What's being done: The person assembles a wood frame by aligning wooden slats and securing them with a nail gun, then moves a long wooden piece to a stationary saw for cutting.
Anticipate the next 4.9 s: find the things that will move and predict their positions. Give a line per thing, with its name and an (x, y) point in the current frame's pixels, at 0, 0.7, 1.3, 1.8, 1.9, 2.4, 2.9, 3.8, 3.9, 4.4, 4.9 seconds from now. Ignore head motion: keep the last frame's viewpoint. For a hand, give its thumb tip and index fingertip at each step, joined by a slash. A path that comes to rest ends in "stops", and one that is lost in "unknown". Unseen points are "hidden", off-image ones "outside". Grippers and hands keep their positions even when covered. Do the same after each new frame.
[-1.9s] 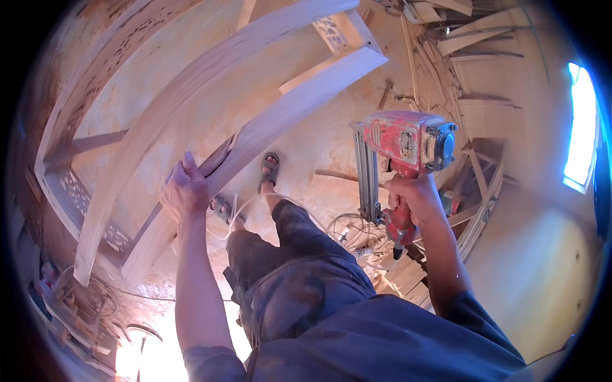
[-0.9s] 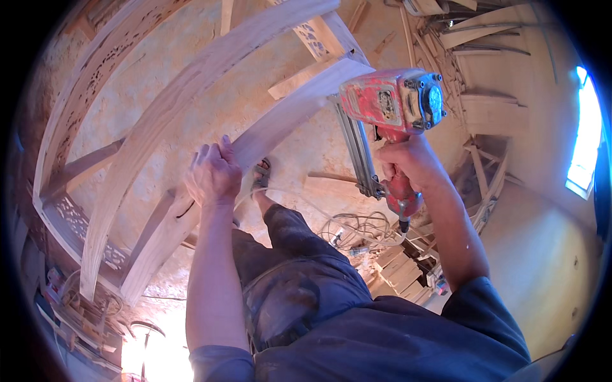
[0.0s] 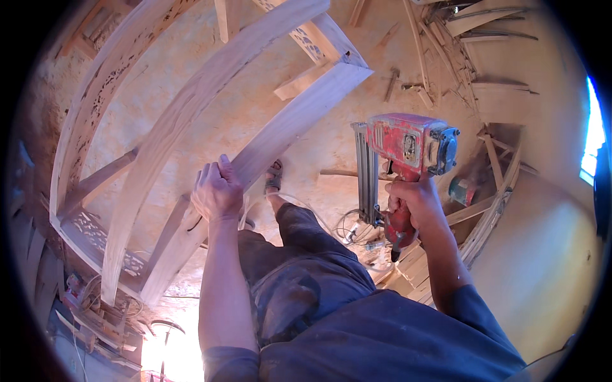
red pneumatic nail gun: (402, 158) (418, 190) (357, 201) (305, 212) (301, 214) (296, 214) (297, 210) (316, 213) (329, 212) (370, 146) (369, 138)
mitered wooden slat with dark crack: (241, 169) (230, 169) (219, 191) (218, 198) (219, 199) (220, 203) (222, 201) (223, 201) (223, 201) (226, 192) (230, 192)
left hand: (224, 157)/(224, 172) (215, 147)/(212, 163) (193, 172)/(196, 188) (186, 185)/(188, 194) (189, 187)/(192, 197) (192, 184)/(198, 195) (193, 183)/(201, 195) (195, 183)/(201, 195) (192, 184)/(198, 195) (188, 187)/(190, 199) (186, 190)/(190, 202)
right hand: (389, 187)/(392, 178) (408, 204)/(409, 210) (352, 235)/(359, 235) (306, 251)/(309, 247) (303, 251)/(307, 250) (295, 252)/(306, 258) (295, 252)/(305, 256) (307, 259)/(316, 261) (322, 254)/(328, 256) (361, 183)/(366, 182) (365, 177)/(374, 184)

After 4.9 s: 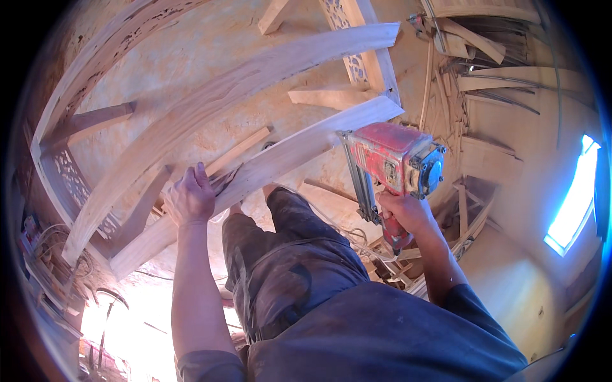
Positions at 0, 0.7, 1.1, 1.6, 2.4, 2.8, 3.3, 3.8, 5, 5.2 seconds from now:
red pneumatic nail gun: (387, 167) (404, 169) (431, 168) (418, 145) (436, 164) (389, 208) (247, 255) (221, 252) (163, 278) (161, 277)
mitered wooden slat with dark crack: (244, 179) (240, 179) (268, 159) (277, 157) (276, 156) (239, 177) (190, 210) (169, 230) (136, 250) (136, 250)
left hand: (201, 164)/(198, 177) (198, 164)/(193, 176) (264, 129)/(254, 142) (269, 128)/(259, 144) (266, 129)/(257, 145) (230, 159)/(223, 152) (143, 216)/(147, 216) (128, 226)/(131, 232) (103, 250)/(114, 242) (100, 249)/(113, 243)
right hand: (376, 198)/(380, 206) (393, 200)/(397, 208) (418, 191)/(421, 191) (410, 175)/(414, 179) (422, 189)/(422, 195) (377, 235)/(381, 239) (247, 281)/(255, 283) (228, 282)/(235, 287) (176, 307)/(174, 291) (174, 305)/(176, 295)

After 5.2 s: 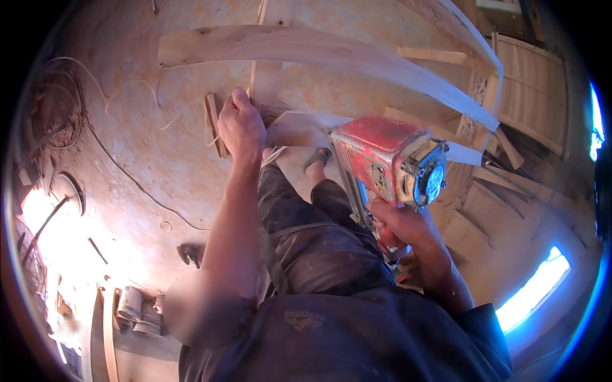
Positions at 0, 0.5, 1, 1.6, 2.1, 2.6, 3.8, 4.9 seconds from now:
red pneumatic nail gun: (382, 170) (389, 175) (400, 188) (402, 225) (407, 231) (412, 241) (404, 236) (369, 225)
mitered wooden slat with dark crack: (320, 129) (320, 129) (320, 129) (406, 139) (378, 126) (359, 103) (435, 213) (435, 213)
left hand: (236, 90)/(245, 101) (239, 92)/(248, 105) (239, 90)/(243, 102) (323, 106)/(314, 105) (310, 95)/(293, 100) (270, 87)/(263, 76) (274, 114)/(284, 89) (246, 264)/(241, 260)
right hand: (369, 206)/(370, 197) (372, 212)/(373, 202) (378, 220)/(379, 204) (386, 248)/(387, 251) (389, 241)/(389, 244) (399, 245)/(402, 242) (393, 237)/(392, 241) (357, 237)/(358, 240)

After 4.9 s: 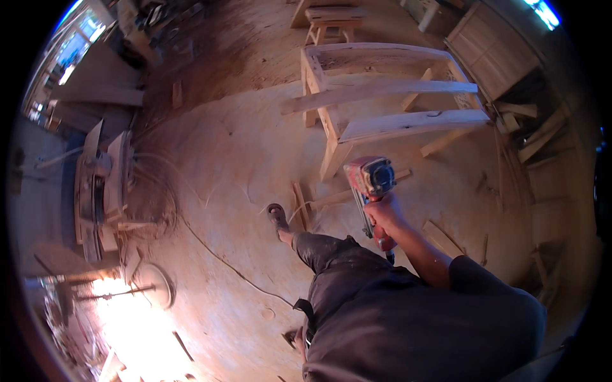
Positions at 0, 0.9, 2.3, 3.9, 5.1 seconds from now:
red pneumatic nail gun: (369, 188) (388, 149) (375, 149) stops
left hand: (306, 328)/(301, 324) (216, 236)/(214, 227) (265, 244)/(274, 235) (479, 228)/(478, 221) (513, 251)/(511, 247)
right hand: (367, 208)/(371, 211) (367, 153)/(396, 148) (261, 326)/(266, 326) (446, 307)/(446, 308) (495, 325)/(493, 326)

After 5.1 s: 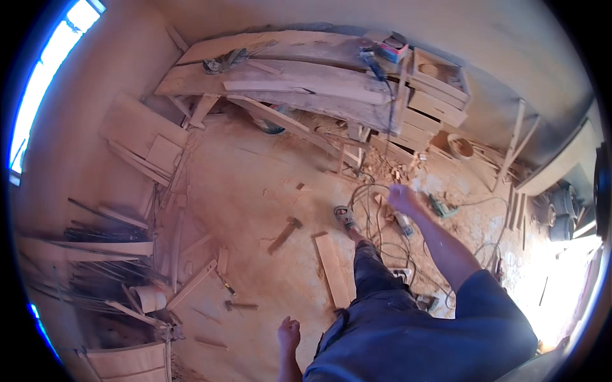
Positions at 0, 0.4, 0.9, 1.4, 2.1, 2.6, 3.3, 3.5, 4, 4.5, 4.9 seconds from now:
second mitered wooden slat with dark crack: (306, 88) (293, 82) (233, 109) (103, 222) (123, 381) outside outside outside outside outside outside
left hand: (295, 323)/(289, 318) (291, 318)/(283, 318) (283, 297)/(277, 295) (198, 318)/(195, 316) (133, 376)/(130, 367) outside outside outside outside outside outside
right hand: (388, 196)/(389, 189) (361, 112)/(362, 94) (287, 161)/(283, 160) (170, 255)/(171, 249) (140, 349)/(150, 361) outside outside outside outside outside outside

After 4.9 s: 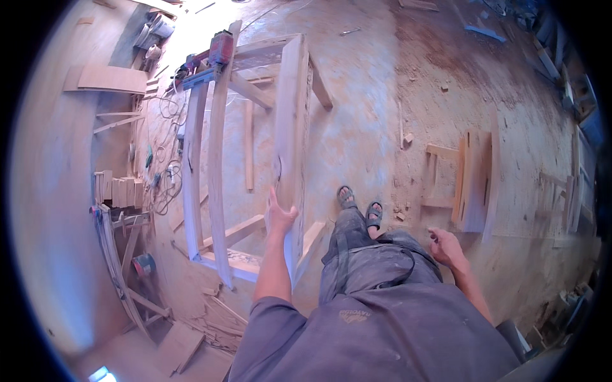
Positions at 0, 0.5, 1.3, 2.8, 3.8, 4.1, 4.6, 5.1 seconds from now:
red pneumatic nail gun: (212, 59) (212, 59) (212, 59) (393, 20) (414, 42) (410, 43) (398, 41) (395, 37)
second mitered wooden slat with dark crack: (287, 167) (290, 137) (295, 134) (284, 117) (282, 103) stops
left hand: (294, 209)/(270, 188) (263, 130)/(245, 126) (282, 95)/(276, 94) (303, 74)/(280, 74) stops
right hand: (433, 244)/(431, 232) (428, 196)/(422, 185) (233, 28)/(227, 32) (400, 28)/(401, 26) (422, 54)/(423, 52) (420, 55)/(421, 52) (414, 49)/(418, 47) (409, 40)/(412, 38)

